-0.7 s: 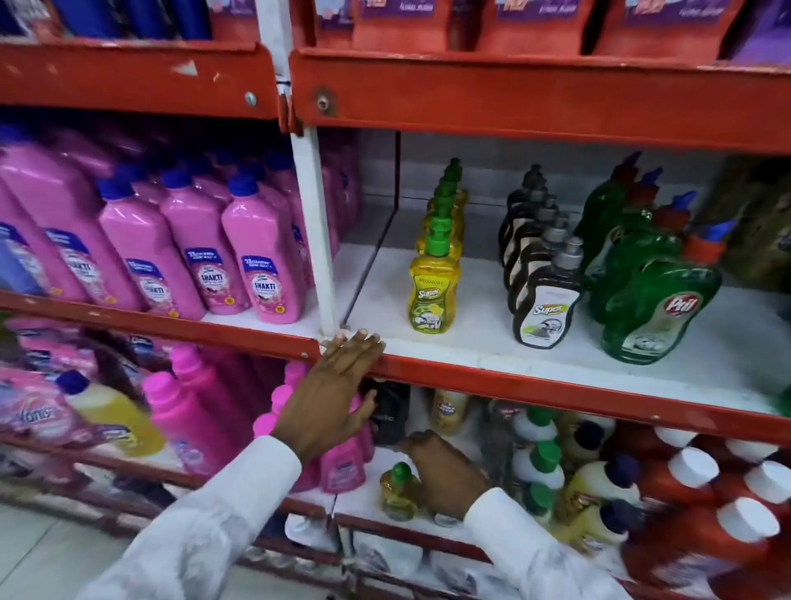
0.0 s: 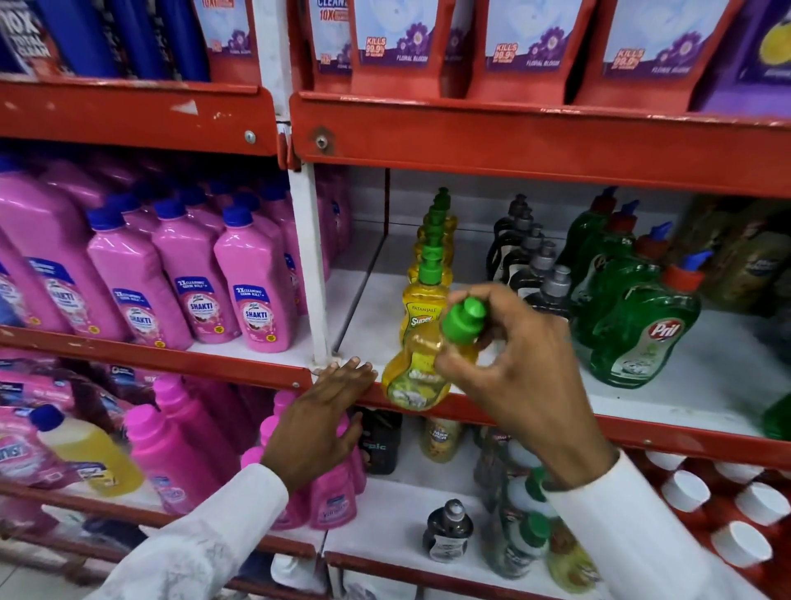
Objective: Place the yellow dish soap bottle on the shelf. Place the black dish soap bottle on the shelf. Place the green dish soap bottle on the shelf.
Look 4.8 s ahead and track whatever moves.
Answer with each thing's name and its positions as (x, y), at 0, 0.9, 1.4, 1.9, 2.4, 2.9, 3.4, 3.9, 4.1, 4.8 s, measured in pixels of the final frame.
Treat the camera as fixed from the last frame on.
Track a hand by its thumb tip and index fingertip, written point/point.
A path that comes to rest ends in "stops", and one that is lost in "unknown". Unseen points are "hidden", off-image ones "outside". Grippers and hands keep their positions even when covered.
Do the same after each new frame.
yellow dish soap bottle with green cap: (429, 359) (421, 337) stops
black dish soap bottle with grey cap: (447, 532) (447, 532) (447, 530) (516, 468) (575, 350) (548, 355) stops
green Pril dish soap bottle: (780, 417) (780, 417) (780, 417) (780, 417) (780, 417) (780, 417) outside outside (716, 352) (680, 358)
left hand: (358, 413)/(373, 371) (373, 427)/(371, 377) (401, 438)/(400, 386) (449, 421)/(466, 385) (466, 442)/(482, 389) (503, 454)/(506, 402) (537, 457)/(530, 409) (531, 454)/(532, 406) (530, 457)/(531, 408) (657, 422)/(633, 365)
right hand: (443, 357)/(445, 309) (461, 348)/(466, 306) (455, 517)/(442, 495) (518, 464)/(522, 423) (572, 332)/(586, 288) (566, 339)/(581, 302) (781, 404)/outside (738, 367)/outside (648, 358)/(725, 355) (684, 401)/(678, 371)

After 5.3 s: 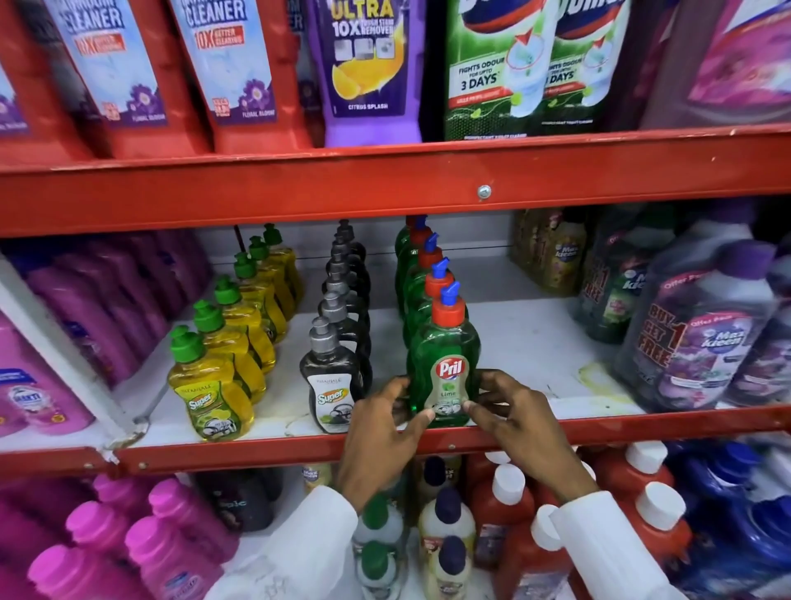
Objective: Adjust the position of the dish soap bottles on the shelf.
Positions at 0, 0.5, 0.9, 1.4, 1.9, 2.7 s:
left hand: (433, 409)/(414, 377) (317, 414)/(304, 390) (320, 415)/(318, 384) (315, 416)/(308, 380) (201, 422)/(190, 386) (210, 426)/(206, 390)
right hand: (467, 406)/(466, 380) (403, 427)/(405, 409) (354, 413)/(355, 379) (359, 411)/(367, 383) (232, 422)/(237, 382) (236, 425)/(240, 404)

